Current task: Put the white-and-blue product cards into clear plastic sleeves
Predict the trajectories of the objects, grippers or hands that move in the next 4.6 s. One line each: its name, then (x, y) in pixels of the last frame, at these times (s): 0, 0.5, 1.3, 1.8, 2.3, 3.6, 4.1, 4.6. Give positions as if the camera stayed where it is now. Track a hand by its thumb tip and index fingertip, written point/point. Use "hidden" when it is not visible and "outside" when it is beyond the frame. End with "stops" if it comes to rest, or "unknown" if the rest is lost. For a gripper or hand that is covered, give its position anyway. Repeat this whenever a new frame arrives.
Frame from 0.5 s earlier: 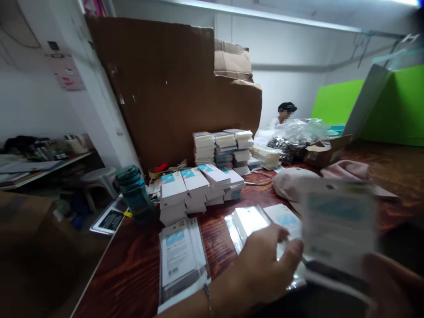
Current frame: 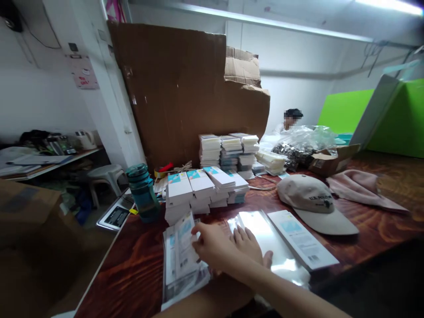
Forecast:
white-and-blue product card: (301, 238) (301, 238) (300, 231) (306, 244) (307, 246) (308, 251) (310, 240) (308, 238)
clear plastic sleeve: hidden (258, 248) (262, 244) (256, 215) (261, 207) (263, 213) (284, 217) (302, 234)
right hand: (197, 241)/(193, 235) (246, 224)/(244, 214) (308, 237)/(314, 228) (323, 233)/(314, 231) (320, 233)/(311, 235) unknown

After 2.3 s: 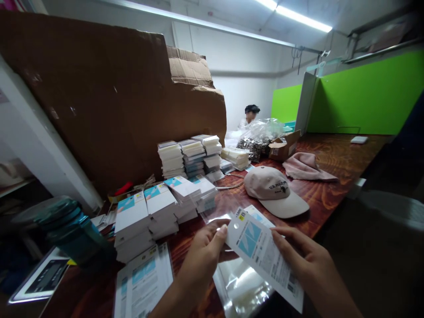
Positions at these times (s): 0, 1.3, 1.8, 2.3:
white-and-blue product card: (265, 254) (244, 299) (247, 283) (255, 265)
clear plastic sleeve: (219, 221) (213, 235) (232, 236) (253, 249)
left hand: (229, 224)/(233, 221) (220, 222)/(226, 223) (230, 231)/(241, 229) (231, 235)/(246, 238)

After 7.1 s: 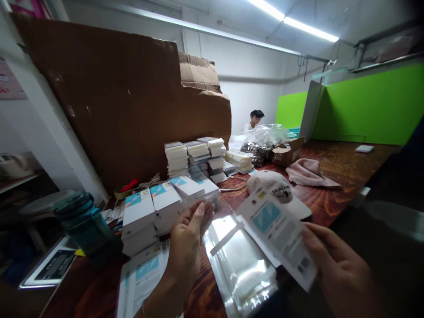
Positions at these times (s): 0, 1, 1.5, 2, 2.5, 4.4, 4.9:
white-and-blue product card: (277, 234) (253, 243) (238, 228) (234, 222) (241, 228) (171, 250) (146, 296)
clear plastic sleeve: (207, 203) (197, 220) (235, 226) (234, 223) (241, 230) (171, 256) (146, 304)
left hand: (205, 206)/(204, 203) (218, 214)/(219, 211) (236, 228)/(239, 222) (243, 233)/(246, 237) (246, 238)/(253, 234) unknown
right hand: (300, 234)/(295, 229) (285, 268)/(278, 273) (265, 259)/(259, 260) unknown

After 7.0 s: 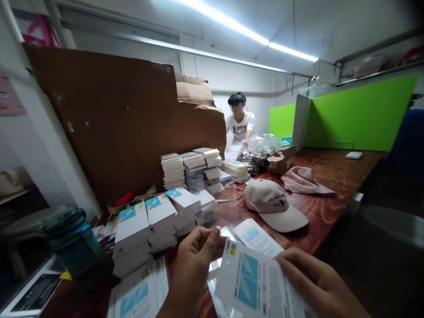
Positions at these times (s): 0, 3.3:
clear plastic sleeve: (222, 247) (240, 252)
left hand: (221, 228)/(220, 238) (245, 253)/(251, 257)

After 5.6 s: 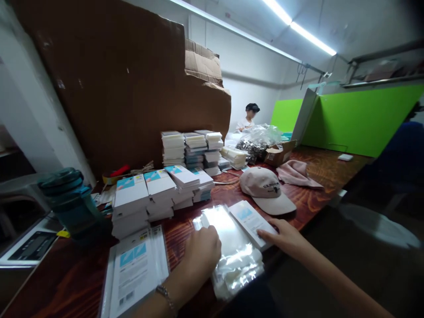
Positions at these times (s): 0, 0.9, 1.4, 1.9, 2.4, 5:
white-and-blue product card: hidden (264, 252) (269, 237) (272, 240) (255, 229) (135, 271)
clear plastic sleeve: (225, 243) (225, 222) (236, 196) (226, 208) (218, 198) (135, 276)
white-and-blue product card: hidden (261, 204) (261, 204) hidden hidden (252, 225)
left hand: (216, 236)/(215, 241) (218, 203)/(215, 203) (231, 203)/(235, 221) (234, 208)/(247, 223) (225, 201)/(232, 201) (213, 238)/(216, 241)

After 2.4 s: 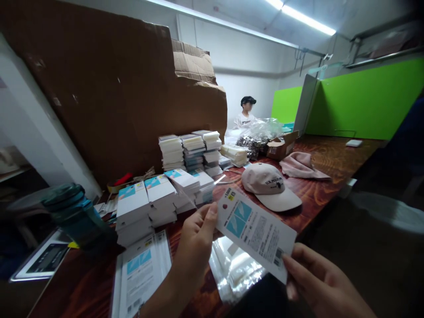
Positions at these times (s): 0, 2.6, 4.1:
white-and-blue product card: (255, 231) (140, 280) (140, 280)
clear plastic sleeve: (215, 201) (140, 284) (140, 284)
white-and-blue product card: hidden (254, 225) (246, 228)
clear plastic sleeve: hidden (228, 247) (199, 212)
left hand: (219, 206)/(228, 205) (214, 242)/(218, 244) (225, 214)/(228, 211)
right hand: (281, 255)/(277, 268) (261, 225)/(265, 222) (271, 242)/(270, 247)

